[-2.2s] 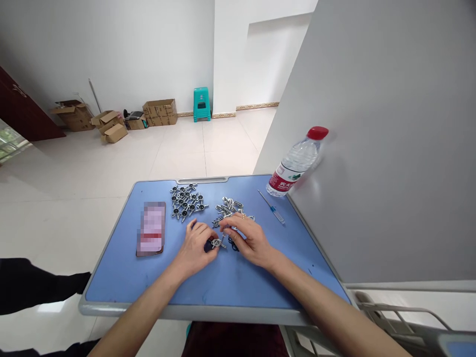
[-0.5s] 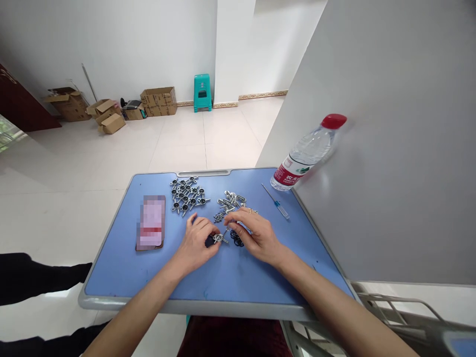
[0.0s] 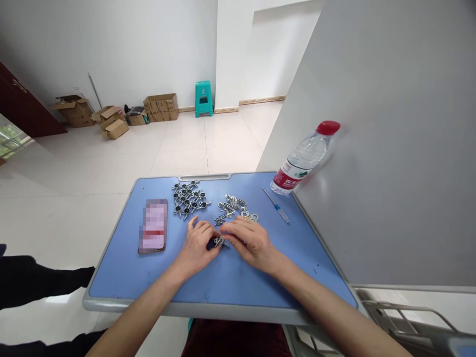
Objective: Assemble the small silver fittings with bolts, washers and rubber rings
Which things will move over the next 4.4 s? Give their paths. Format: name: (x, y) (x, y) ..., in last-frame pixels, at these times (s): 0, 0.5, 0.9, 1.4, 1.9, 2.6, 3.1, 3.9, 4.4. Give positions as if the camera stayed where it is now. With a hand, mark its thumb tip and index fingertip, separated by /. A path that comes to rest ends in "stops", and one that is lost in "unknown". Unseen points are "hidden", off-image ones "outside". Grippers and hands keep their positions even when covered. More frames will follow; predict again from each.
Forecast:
silver valve fitting: (219, 241) (217, 242) (219, 242) (209, 227) (219, 182) stops
silver valve fitting with black centre: (203, 204) (203, 204) (203, 204) (203, 204) (203, 209) (203, 214) (203, 228) (205, 237) (220, 247)
small clear-handled screwdriver: (224, 236) (242, 231) (254, 228) (257, 226) (258, 222) (257, 227) (259, 228) (262, 223) hidden
left hand: (219, 241)/(220, 240) (215, 243)/(219, 242) (216, 243)/(220, 244) (207, 226)/(210, 226) (219, 182)/(219, 181) (204, 216)/(207, 215) (195, 225)/(211, 225) (197, 237)/(209, 234) (216, 249)/(221, 248)
right hand: (225, 233)/(218, 235) (224, 231)/(219, 233) (251, 199)/(243, 204) (253, 198)/(245, 202) (256, 196)/(248, 199) (252, 198)/(245, 201) (254, 197)/(247, 200) (256, 195)/(250, 198) (251, 195)/(249, 201)

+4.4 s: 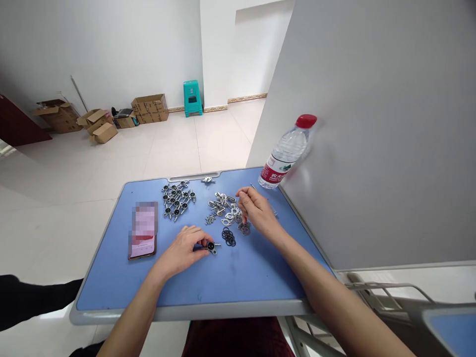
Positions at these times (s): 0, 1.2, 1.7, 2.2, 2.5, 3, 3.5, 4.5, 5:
small silver valve lever: hidden hidden (217, 204) (223, 219) (211, 247) stops
right hand: (238, 193)/(237, 199) (245, 217)/(243, 222) (218, 209)/(219, 205) (228, 219)/(225, 221) (218, 245)/(218, 249) (223, 242)/(223, 249) (219, 244)/(221, 249) (224, 240)/(220, 247) (222, 245)/(223, 249)

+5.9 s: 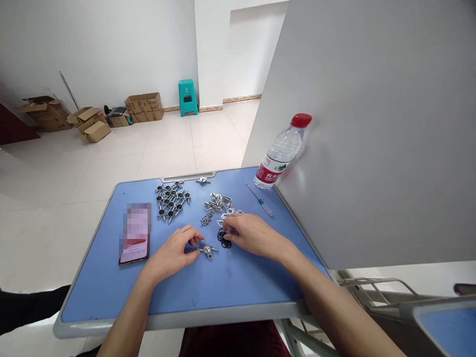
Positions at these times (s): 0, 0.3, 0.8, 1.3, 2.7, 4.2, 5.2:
black rubber ring: (224, 234) (223, 233) (221, 232) (211, 236) hidden (219, 231) (219, 231)
oval silver washer plate: hidden hidden hidden hidden hidden (223, 220) (202, 232)
left hand: (196, 250)/(203, 245) (196, 249)/(203, 245) (196, 247)/(203, 245) (201, 234)/(204, 239) (205, 252)/(203, 248) (199, 250)/(202, 248) (196, 230)/(197, 239)
right hand: (229, 234)/(228, 236) (227, 234)/(228, 236) (229, 233)/(230, 241) (211, 232)/(215, 245) (221, 239)/(216, 244) (226, 222)/(225, 222) (211, 234)/(207, 234)

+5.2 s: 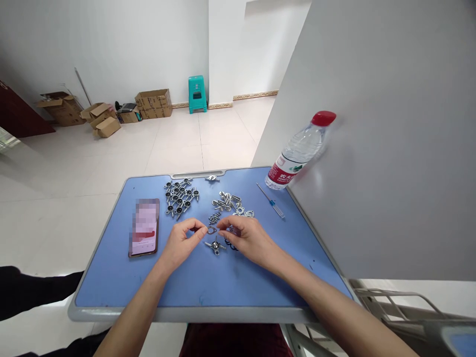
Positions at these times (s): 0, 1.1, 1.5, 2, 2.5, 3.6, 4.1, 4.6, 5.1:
small clear-handled screwdriver: hidden hidden hidden hidden hidden hidden hidden (238, 277) (227, 269)
oval silver washer plate: (211, 230) (211, 228) (216, 229) (215, 234) (230, 273) (207, 294) (214, 290) (216, 254) (210, 235)
left hand: (206, 228)/(206, 237) (214, 229)/(209, 236) (210, 230)/(212, 222) (215, 236)/(215, 237) (204, 227)/(206, 235) (199, 225)/(201, 234) (198, 224)/(200, 233) (216, 253)/(211, 263) (212, 234)/(205, 254)
right hand: (221, 232)/(216, 232) (214, 232)/(217, 240) (217, 229)/(224, 237) (218, 233)/(221, 241) (224, 241)/(225, 246) (210, 297)/(199, 286) (219, 286)/(215, 288) (228, 257)/(213, 258) (223, 251)/(207, 245)

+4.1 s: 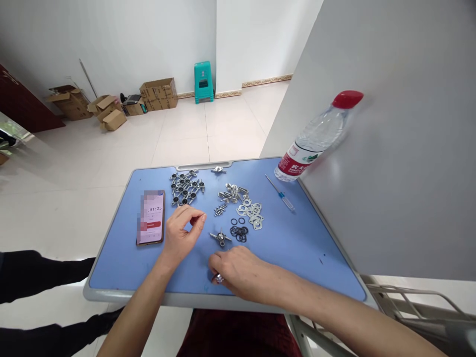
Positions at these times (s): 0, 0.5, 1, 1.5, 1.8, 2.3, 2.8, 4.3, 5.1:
small clear-handled screwdriver: hidden (243, 268) (232, 260) (237, 254) (239, 252) (242, 248) hidden hidden hidden
oval silver washer plate: (219, 279) (221, 244) (215, 225) (222, 219) (223, 221) (220, 233) stops
left hand: (203, 214)/(205, 223) (222, 243)/(216, 253) (217, 225)/(210, 244) (221, 246)/(217, 227) (220, 241)/(221, 222) (220, 239)/(220, 234) (222, 238)/(219, 234) (219, 236)/(217, 239) (216, 234)/(215, 237)
right hand: (224, 275)/(220, 277) (233, 248)/(218, 248) (228, 242)/(212, 235) (233, 220)/(231, 226) (233, 221)/(229, 226) (236, 233)/(226, 236) (230, 240)/(237, 243) (230, 240)/(233, 243) (238, 211)/(234, 215)

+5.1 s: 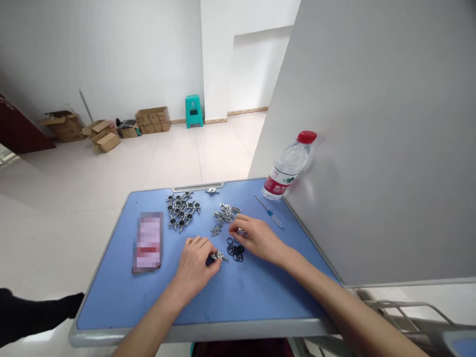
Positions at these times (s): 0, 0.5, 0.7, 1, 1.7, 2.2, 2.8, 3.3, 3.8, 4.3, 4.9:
small silver bolt: hidden hidden hidden (219, 228) (221, 254) (222, 253) (222, 256) (219, 254) (222, 251) (220, 250) (218, 250)
right hand: (234, 231)/(231, 235) (225, 227)/(222, 229) (225, 227)/(222, 229) (226, 229)/(221, 231) (230, 251)/(224, 256) (230, 250)/(227, 257) (229, 252)/(228, 257) (224, 252)/(221, 256) (226, 249)/(224, 255) (224, 248)/(223, 254) (221, 249)/(222, 253)

